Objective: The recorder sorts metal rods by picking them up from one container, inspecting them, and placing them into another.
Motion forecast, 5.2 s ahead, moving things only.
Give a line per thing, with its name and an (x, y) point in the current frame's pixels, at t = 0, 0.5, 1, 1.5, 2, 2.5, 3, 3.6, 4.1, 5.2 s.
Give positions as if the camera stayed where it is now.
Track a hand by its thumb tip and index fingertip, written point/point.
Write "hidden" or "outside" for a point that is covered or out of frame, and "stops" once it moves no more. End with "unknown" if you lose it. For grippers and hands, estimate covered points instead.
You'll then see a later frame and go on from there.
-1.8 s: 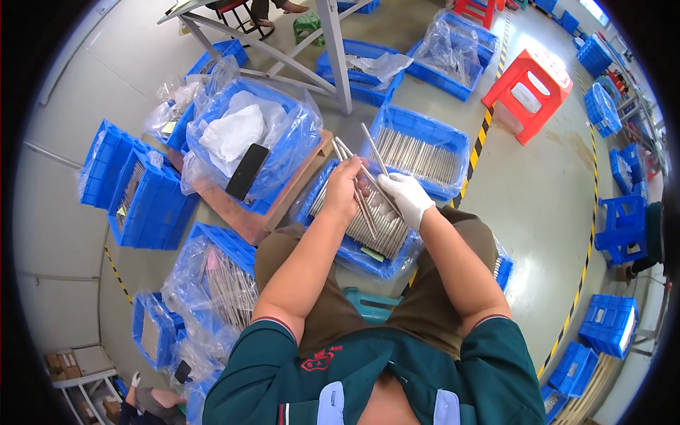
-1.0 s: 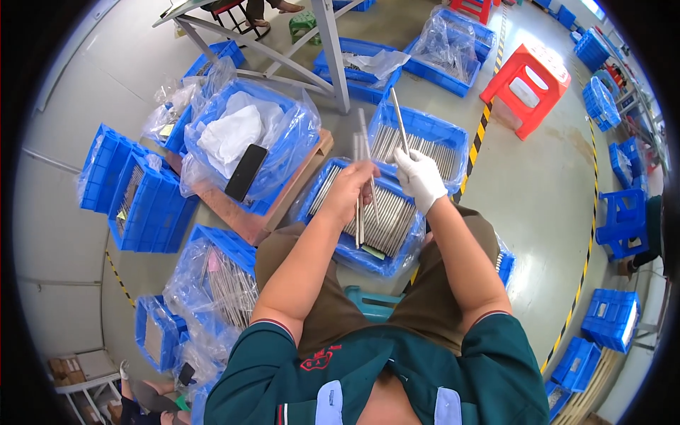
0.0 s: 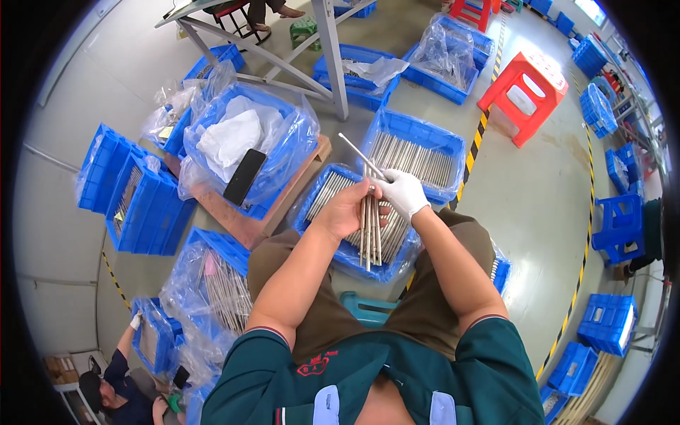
bunch of metal rods: (370, 212) (338, 185) (352, 190) (366, 209) (385, 232) (366, 219) (394, 207) (414, 153) (376, 160) hidden
small metal ring gauge: hidden hidden hidden hidden hidden hidden hidden (344, 195) (330, 184) (335, 177)
left hand: (363, 179)/(375, 195) (318, 152)/(335, 157) (338, 156)/(352, 161) (369, 174)/(380, 182) (401, 216)/(403, 228) (367, 189)/(376, 202) (365, 190)/(371, 197) (339, 190)/(352, 201) (326, 175)/(341, 195) (317, 174)/(333, 184)
right hand: (372, 179)/(380, 185) (388, 190)/(379, 193) (381, 188)/(376, 178) (377, 181)/(368, 179) (428, 133)/(426, 146) (370, 183)/(377, 189) (404, 168)/(404, 175) (428, 128)/(423, 136) (374, 137)/(372, 141) (388, 184)/(388, 184)

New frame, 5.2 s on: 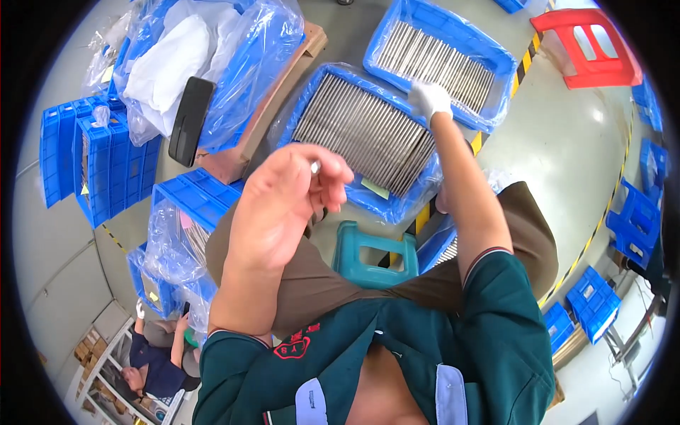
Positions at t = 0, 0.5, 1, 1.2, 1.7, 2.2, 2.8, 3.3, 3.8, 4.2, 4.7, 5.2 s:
bunch of metal rods: hidden hidden (403, 152) (403, 151) (398, 109) (411, 108) (424, 118) (435, 106) (537, 118) (543, 113) (457, 89) (413, 124)
small metal ring gauge: (316, 167) (271, 184) (267, 187) (272, 178) hidden hidden hidden hidden hidden (414, 210) hidden hidden
left hand: (276, 174)/(314, 176) (248, 180)/(289, 182) (242, 183)/(287, 188) (250, 172)/(291, 178) (256, 105)/(284, 107) (279, 87)/(316, 84) (350, 116)/(372, 122) (373, 137)/(392, 149) (435, 201)/(436, 226) (407, 195)/(420, 220) (409, 181)/(406, 189) (278, 91)/(320, 91)
right hand: (399, 95)/(398, 93) (379, 164)/(387, 166) (393, 165)/(398, 164) (394, 154)/(396, 168) (394, 137)/(395, 146) (410, 160)/(411, 161) (406, 155)/(405, 164) (415, 144)/(408, 150) (491, 111)/(490, 127) (515, 104)/(509, 128) (439, 128)/(435, 137) (412, 174)/(414, 169)

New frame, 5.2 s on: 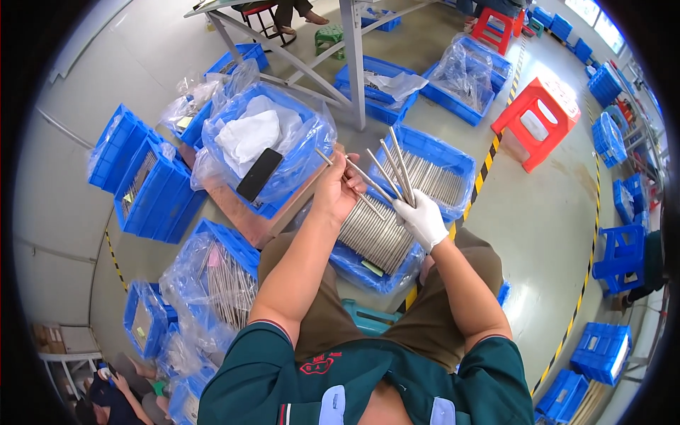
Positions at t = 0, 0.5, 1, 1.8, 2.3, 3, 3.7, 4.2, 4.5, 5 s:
bunch of metal rods: (396, 175) (400, 171) (401, 180) (435, 211) (395, 193) (384, 185) (395, 188) (397, 197) (409, 225) (377, 216)
left hand: (338, 152)/(355, 158) (369, 168)/(383, 174) (385, 179)/(395, 185) (421, 240)/(414, 254) (392, 204)/(398, 222) (344, 156)/(357, 164) (386, 183)/(396, 189) (398, 196)/(397, 212) (406, 222)/(405, 238) (382, 193)/(391, 208)
right hand: (397, 203)/(399, 205) (395, 193)/(393, 195) (397, 186)/(397, 195) (463, 151)/(457, 156) (387, 189)/(389, 200) (398, 202)/(400, 209) (397, 194)/(390, 186) (405, 173)/(403, 185) (461, 146)/(458, 159) (384, 182)/(390, 194)

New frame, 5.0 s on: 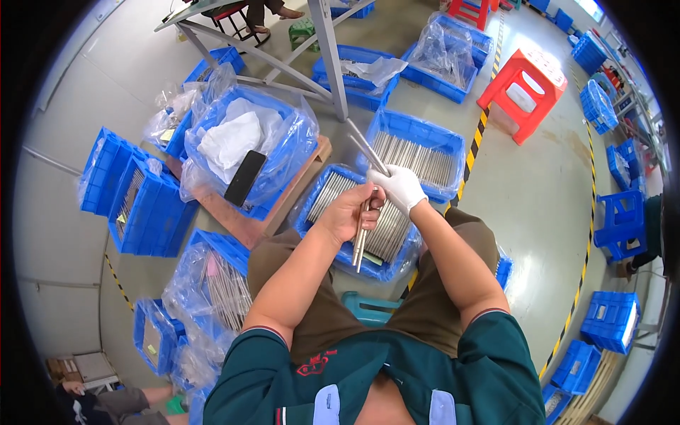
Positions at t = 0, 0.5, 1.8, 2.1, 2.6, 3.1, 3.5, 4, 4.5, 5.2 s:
bunch of metal rods: (365, 207) (350, 188) (379, 213) (387, 213) (386, 227) (372, 219) (345, 189) (350, 185) (364, 198) (388, 229)
left hand: (367, 183)/(378, 198) (333, 153)/(348, 159) (389, 188)/(393, 203) (396, 185)/(398, 203) (396, 215)/(394, 231) (372, 184)/(381, 201) (334, 154)/(348, 163) (330, 152)/(348, 157) (366, 167)/(378, 174) (402, 215)/(404, 228)
right hand: (368, 171)/(377, 183) (387, 189)/(386, 198) (387, 168)/(388, 181) (394, 161)/(396, 175) (435, 121)/(433, 134) (373, 176)/(379, 189) (391, 186)/(384, 185) (383, 196)/(378, 191) (378, 183)/(373, 168) (414, 133)/(412, 145)

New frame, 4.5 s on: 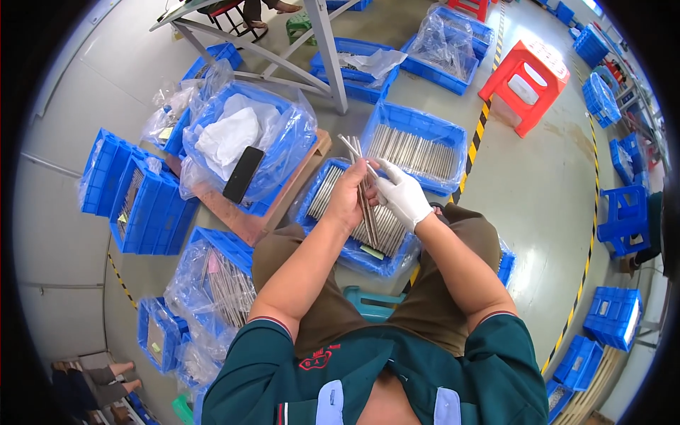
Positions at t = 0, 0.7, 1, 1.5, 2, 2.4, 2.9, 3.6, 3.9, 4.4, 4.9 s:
bunch of metal rods: (362, 193) (387, 224) (375, 212) (381, 216) (424, 138) (392, 152) hidden hidden hidden hidden hidden
small metal ring gauge: hidden hidden hidden hidden (350, 190) (331, 184) (328, 181) (327, 179) (327, 182) (328, 178) (312, 178)
left hand: (364, 161)/(377, 169) (402, 210)/(404, 223) (369, 182)/(381, 200) (380, 187)/(389, 201) (346, 184)/(358, 195) (330, 183)/(342, 187) (324, 176)/(342, 190) (321, 170)/(339, 190) (322, 177)/(340, 191) (318, 171)/(337, 185) (309, 172)/(325, 180)
right hand: (377, 178)/(372, 162) (413, 125)/(411, 138) (401, 145)/(402, 163) (377, 180)/(389, 197) (439, 115)/(431, 122) (392, 132)/(390, 138) (396, 155)/(399, 158) (389, 156)/(393, 156) (390, 158)/(394, 156) (392, 142)/(394, 142) (369, 238)/(375, 236)

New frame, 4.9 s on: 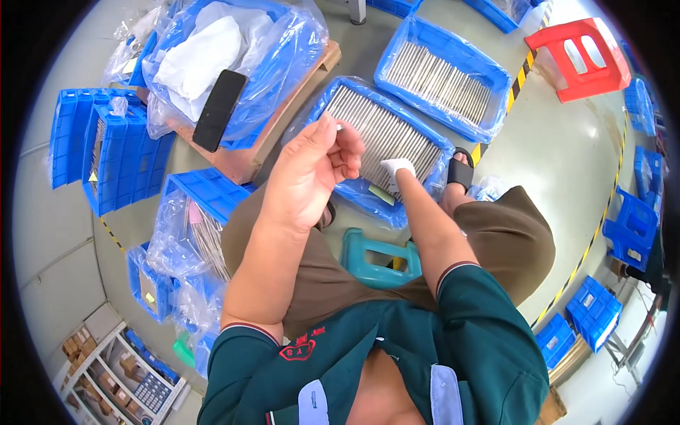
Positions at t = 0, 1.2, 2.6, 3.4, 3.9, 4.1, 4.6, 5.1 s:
bunch of metal rods: hidden (427, 147) (452, 99) (514, 82) (524, 84) (584, 98) (467, 68) (404, 94)
small metal ring gauge: (338, 126) (344, 90) hidden hidden hidden hidden hidden hidden
left hand: (333, 116)/(360, 131) (330, 84)/(357, 102) (397, 98)/(417, 106) (427, 117)/(442, 136) (457, 172)/(453, 194) (444, 207)/(434, 225) (456, 190)/(452, 202) (312, 63)/(338, 68)
right hand: (389, 168)/(396, 165) (421, 152)/(422, 165) (437, 133)/(438, 140) (489, 107)/(484, 108) (490, 78)/(493, 88) (570, 76)/(560, 97) (438, 112)/(432, 112) (414, 141)/(418, 138)

